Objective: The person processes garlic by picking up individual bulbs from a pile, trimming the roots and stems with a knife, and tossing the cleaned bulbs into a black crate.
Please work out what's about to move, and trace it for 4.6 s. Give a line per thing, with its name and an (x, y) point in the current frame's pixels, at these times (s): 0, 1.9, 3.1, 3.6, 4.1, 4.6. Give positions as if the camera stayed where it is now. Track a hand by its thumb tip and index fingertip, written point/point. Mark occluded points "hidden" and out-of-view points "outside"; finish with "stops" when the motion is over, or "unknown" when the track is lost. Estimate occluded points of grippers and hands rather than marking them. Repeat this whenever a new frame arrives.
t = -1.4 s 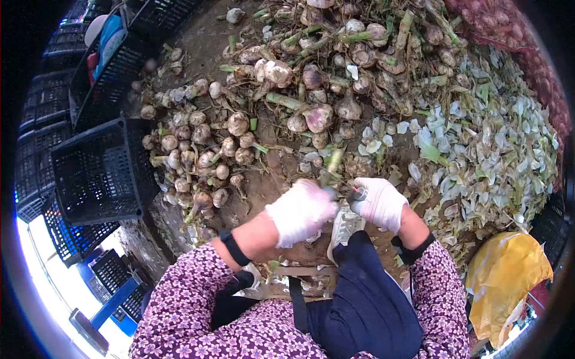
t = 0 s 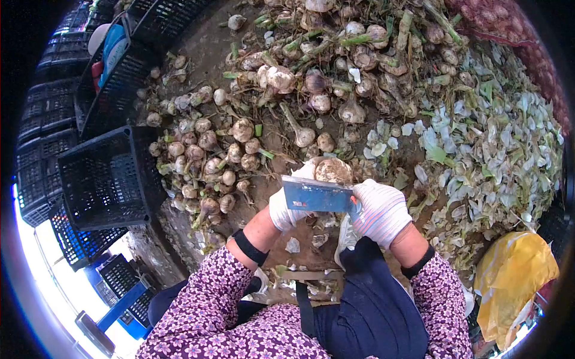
blue-bladed knife: (322, 197) (356, 199) (368, 156) (326, 190) (369, 168) (353, 201)
large purple garlic bulb with thick stem: (332, 172) (302, 190) (186, 108) stops
small brownish garlic bulb: (325, 142) (325, 142) (330, 157) (329, 168) (329, 202) (322, 206)
left hand: (335, 198)/(334, 162) (309, 208)/(308, 199) (334, 169)/(325, 150) (343, 185)/(337, 159) (341, 217)/(334, 192) (319, 224)/(321, 219)
right hand: (350, 203)/(354, 198) (370, 206)/(371, 202) (353, 162)/(360, 155) (357, 199)/(359, 193) (388, 186)/(386, 181) (359, 215)/(360, 211)

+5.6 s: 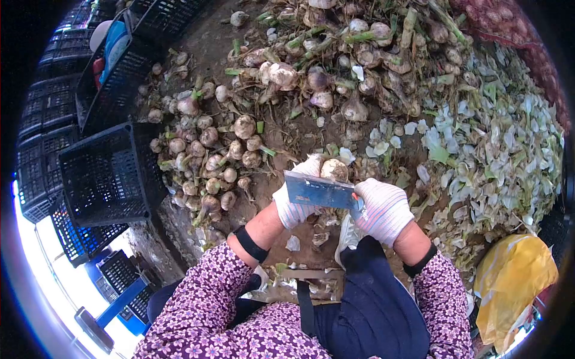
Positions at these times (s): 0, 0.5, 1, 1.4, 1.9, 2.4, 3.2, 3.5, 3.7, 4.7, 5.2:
blue-bladed knife: (323, 192) (363, 169) (378, 190) (398, 120) (378, 157) (332, 203) (392, 194) (357, 188) (297, 153) (317, 207) (372, 172)
garlic bulb with long thin stem: (333, 171) (344, 211) (343, 194) (193, 118) hidden hidden hidden hidden hidden hidden hidden
muddy garlic bulb: (355, 109) (355, 109) (355, 109) (355, 109) (351, 152) (345, 178) (340, 199) (300, 179) hidden hidden hidden
pinkish garlic bulb: hidden hidden hidden hidden (284, 144) (284, 144) (284, 144) (284, 144) (290, 150) (323, 180) (335, 216)
left hand: (345, 190)/(337, 159) (347, 223)/(347, 200) (339, 229)/(350, 212) (228, 152)/(222, 131) (342, 158)/(351, 153) (359, 202)/(348, 163) (340, 228)/(355, 208) (302, 204)/(310, 192) (202, 159)/(188, 137) (334, 193)/(330, 166) (341, 242)/(344, 209)
right hand: (354, 200)/(359, 197) (376, 193)/(379, 188) (376, 199)/(379, 195) (398, 151)/(402, 146) (364, 187)/(369, 179) (367, 207)/(370, 202) (392, 199)/(393, 195) (367, 203)/(368, 199) (328, 167)/(329, 159) (354, 207)/(357, 201) (397, 188)/(395, 181)

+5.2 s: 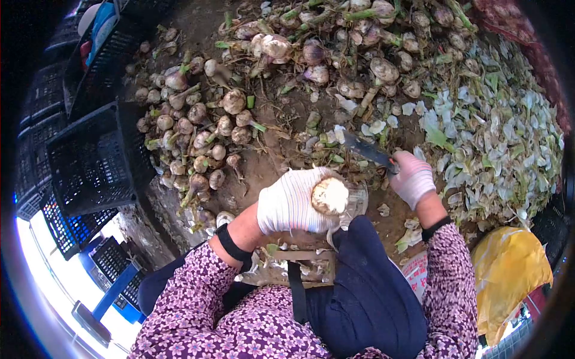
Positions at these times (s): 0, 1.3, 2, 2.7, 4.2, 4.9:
blue-bladed knife: (368, 151) (329, 152) (330, 185) (359, 163) (328, 183) (346, 153)
muddy garlic bulb with dry stem: (384, 70) (333, 136) (335, 161) (335, 177) hidden hidden
pale garlic bulb with green stem: hidden (387, 83) (387, 83) (387, 83) (331, 156) (332, 172)
left hand: (336, 224)/(339, 189) (346, 152)/(347, 131) (350, 181)/(346, 155) (329, 206)/(332, 200) (341, 182)/(342, 159) (325, 198)/(327, 188)
right hand: (393, 169)/(392, 162) (355, 154)/(359, 141) (361, 187)/(364, 182) (369, 184)/(371, 178) (359, 181)/(363, 176) (368, 186)/(369, 183)

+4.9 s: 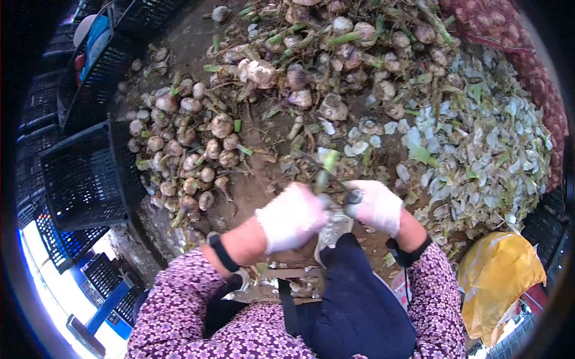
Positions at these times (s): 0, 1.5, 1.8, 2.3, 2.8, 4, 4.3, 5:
blue-bladed knife: (329, 175) (332, 135) (336, 149) (307, 201) (384, 178) (354, 130) (307, 204) (306, 212)
dirty white garlic bulb: (334, 111) (309, 125) (297, 152) (313, 175) (327, 209) hidden hidden hidden
round muddy garlic bulb: hidden (332, 107) (332, 107) (332, 107) (332, 107) (319, 171) (314, 175) (314, 182)
left hand: (309, 219)/(311, 210) (303, 150)/(304, 139) (301, 162)/(310, 146) (324, 202)/(313, 164) (333, 230)/(342, 201) (327, 202)/(316, 147) (321, 188)/(321, 163) (322, 199)/(318, 177)
right hand: (351, 206)/(352, 203) (331, 157)/(337, 150) (333, 189)/(337, 182) (340, 203)/(342, 197) (377, 183)/(380, 179) (338, 170)/(338, 167) (337, 206)/(342, 202) (338, 212)/(340, 205)

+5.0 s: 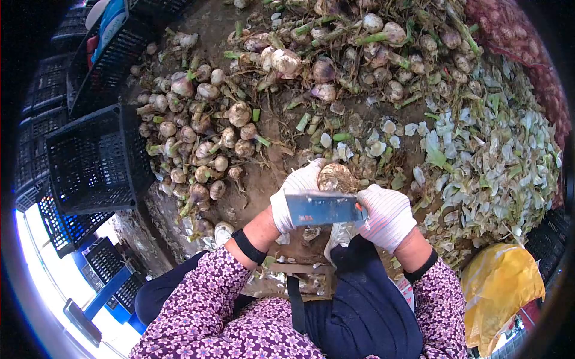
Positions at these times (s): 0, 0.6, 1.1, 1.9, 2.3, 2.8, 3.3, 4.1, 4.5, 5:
blue-bladed knife: (325, 209) (388, 187) (314, 95) (326, 163) (314, 188) (380, 143) (346, 149) (324, 171) (313, 198) (352, 170)
round muddy garlic bulb: (335, 180) (336, 197) (148, 106) hidden hidden hidden hidden hidden hidden hidden
purple and white garlic bulb: (323, 92) (323, 92) (323, 92) (313, 139) (324, 159) (330, 202) (258, 130) hidden hidden hidden
dark purple garlic bulb: (323, 70) (323, 70) (323, 70) (323, 70) (323, 70) (323, 70) (323, 70) (320, 156) (324, 173) (328, 202)
left hand: (343, 197)/(340, 174) (338, 236)/(354, 208) (182, 132)/(171, 109) (322, 166)/(316, 127) (339, 176)/(330, 149) (334, 226)/(337, 191) (271, 165)/(276, 144) (331, 178)/(329, 157) (337, 197)/(321, 162) (341, 219)/(338, 192)
right hand: (358, 212)/(360, 204) (385, 192)/(388, 186) (339, 120)/(345, 112) (347, 174)/(350, 170) (347, 194)/(352, 189) (395, 170)/(396, 167) (369, 172)/(373, 167) (344, 184)/(346, 177) (349, 205)/(353, 199) (378, 191)/(375, 185)

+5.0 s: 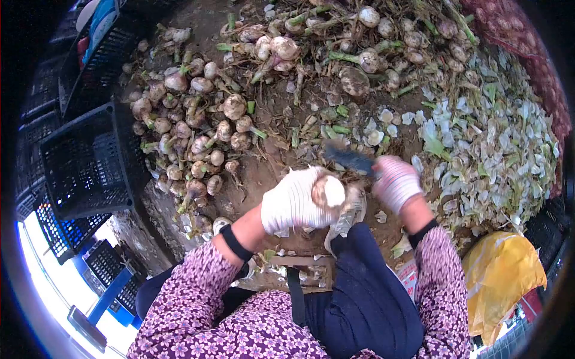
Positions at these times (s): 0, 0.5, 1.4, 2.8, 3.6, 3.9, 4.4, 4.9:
blue-bladed knife: (350, 160) (360, 185) (370, 109) (350, 176) (350, 94) (319, 183) (356, 149) (355, 172)
whitish garlic bulb: hidden (353, 103) (335, 160) (326, 183) hidden hidden hidden hidden
soil-covered garlic bulb: (354, 81) (354, 81) (354, 81) (354, 81) (310, 137) (317, 156) (328, 192) (329, 181)
left hand: (342, 209)/(338, 182) (324, 222)/(337, 211) (351, 186)/(341, 137) (319, 207)/(332, 196) (330, 167)/(307, 115) (330, 177)/(326, 148) (338, 208)/(335, 176) (323, 213)/(335, 197)
right hand: (377, 180)/(374, 174) (360, 202)/(363, 194) (349, 155)/(350, 150) (363, 192)/(365, 188) (324, 147)/(331, 134) (348, 187)/(354, 178) (369, 171)/(371, 166) (359, 193)/(361, 184)

